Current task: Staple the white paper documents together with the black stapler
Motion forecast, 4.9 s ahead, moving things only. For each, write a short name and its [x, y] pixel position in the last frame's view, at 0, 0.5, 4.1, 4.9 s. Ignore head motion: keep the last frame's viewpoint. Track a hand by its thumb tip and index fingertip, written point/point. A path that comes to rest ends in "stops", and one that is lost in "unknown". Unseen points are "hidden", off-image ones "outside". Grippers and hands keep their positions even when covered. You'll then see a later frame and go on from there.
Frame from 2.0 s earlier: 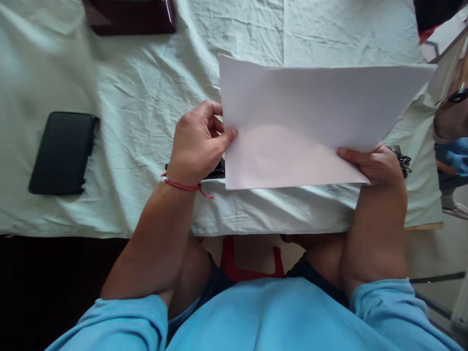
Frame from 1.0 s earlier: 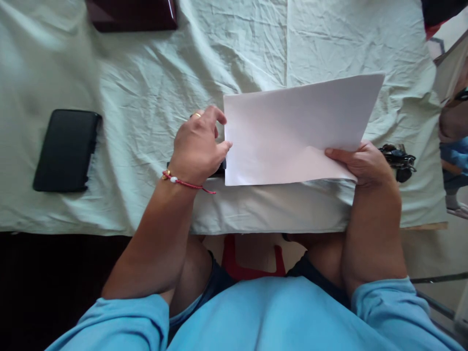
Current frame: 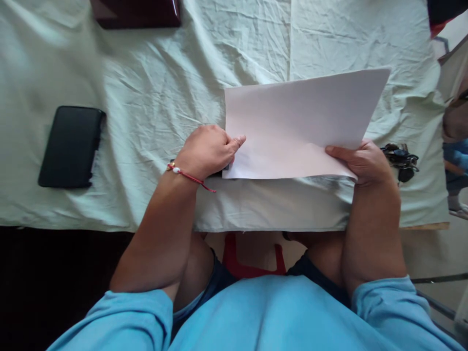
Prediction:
stack of white papers: [298, 129] [298, 127] [283, 126] [294, 102]
black stapler: [203, 169] [202, 168] [186, 168] [186, 168]
left hand: [242, 139]/[228, 162] [228, 129]/[231, 129] [271, 117]/[255, 134] [253, 107]/[252, 114]

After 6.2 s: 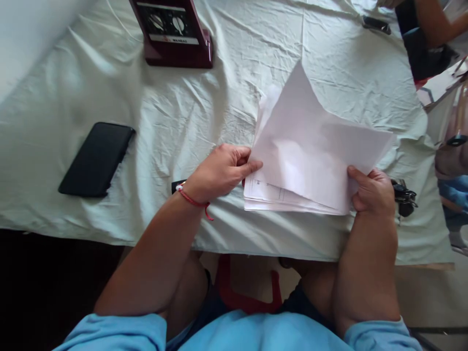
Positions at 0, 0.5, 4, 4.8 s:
stack of white papers: [311, 151] [317, 152] [333, 156] [344, 162]
left hand: [268, 167]/[260, 175] [265, 177]/[257, 183] [283, 179]/[280, 175] [277, 171]/[266, 173]

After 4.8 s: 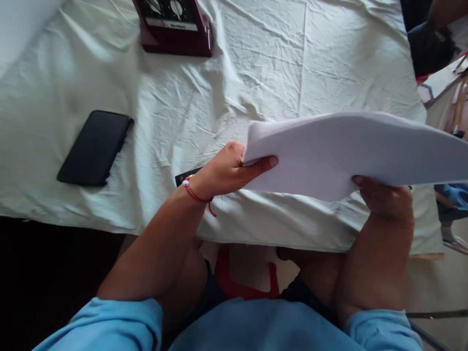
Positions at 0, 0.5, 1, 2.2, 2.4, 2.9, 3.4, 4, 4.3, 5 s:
stack of white papers: [344, 154] [326, 139] [330, 136] [302, 156] [303, 155] [304, 153] [304, 154] [313, 152] [324, 147] [319, 148]
black stapler: [201, 176] [201, 176] [201, 176] hidden hidden [209, 179] [209, 182] [200, 177] stops
left hand: [278, 161]/[266, 164] [265, 133]/[252, 155] [266, 143]/[257, 161] [236, 163]/[239, 151] [237, 165]/[237, 162] [237, 155]/[243, 157] [242, 164]/[246, 164] [232, 154]/[235, 153] [257, 144]/[245, 130] [264, 143]/[261, 137]
right hand: [352, 178]/[365, 175] [351, 172]/[363, 166] [358, 169]/[370, 159] [325, 169]/[331, 165] [326, 169]/[332, 164] [326, 168]/[332, 163] [325, 168]/[331, 161] [337, 167]/[344, 160] [348, 168]/[360, 159] [354, 163]/[360, 157]

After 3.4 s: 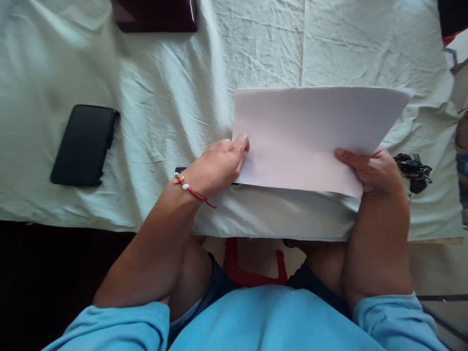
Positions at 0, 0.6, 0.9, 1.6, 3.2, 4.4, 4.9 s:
stack of white papers: [309, 138] [319, 136] [332, 129] [326, 129] [287, 195] [274, 202] [275, 193]
black stapler: [206, 175] [196, 170] stops
left hand: [240, 154]/[245, 154] [229, 143]/[232, 143] [254, 129]/[240, 115] [261, 127]/[258, 121] [252, 188]/[245, 197] [239, 187]/[246, 193] [238, 178]/[242, 188]
right hand: [333, 153]/[339, 145] [346, 151]/[354, 142] [360, 151]/[373, 141] [366, 146]/[373, 138] [331, 260]/[319, 253] [436, 219]/[434, 206] [351, 123]/[349, 119]

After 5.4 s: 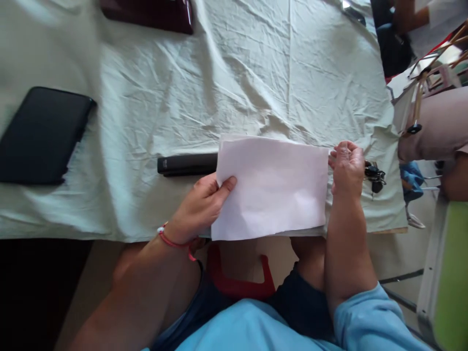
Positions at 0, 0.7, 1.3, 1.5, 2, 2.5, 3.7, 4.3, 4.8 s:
stack of white papers: [272, 187] [290, 175] [285, 176] [281, 175] [284, 176] [283, 174] [282, 180] [284, 177] [288, 177]
left hand: [245, 178]/[241, 190] [248, 184]/[237, 193] [239, 175]/[225, 191] stops
right hand: [345, 139]/[340, 143] [335, 167]/[335, 166] [356, 165]/[355, 164] [369, 203]/[366, 199] [332, 291]/[340, 268] [324, 257]/[322, 243] [326, 199]/[326, 197] [332, 196]/[331, 198] [334, 197]/[333, 199]

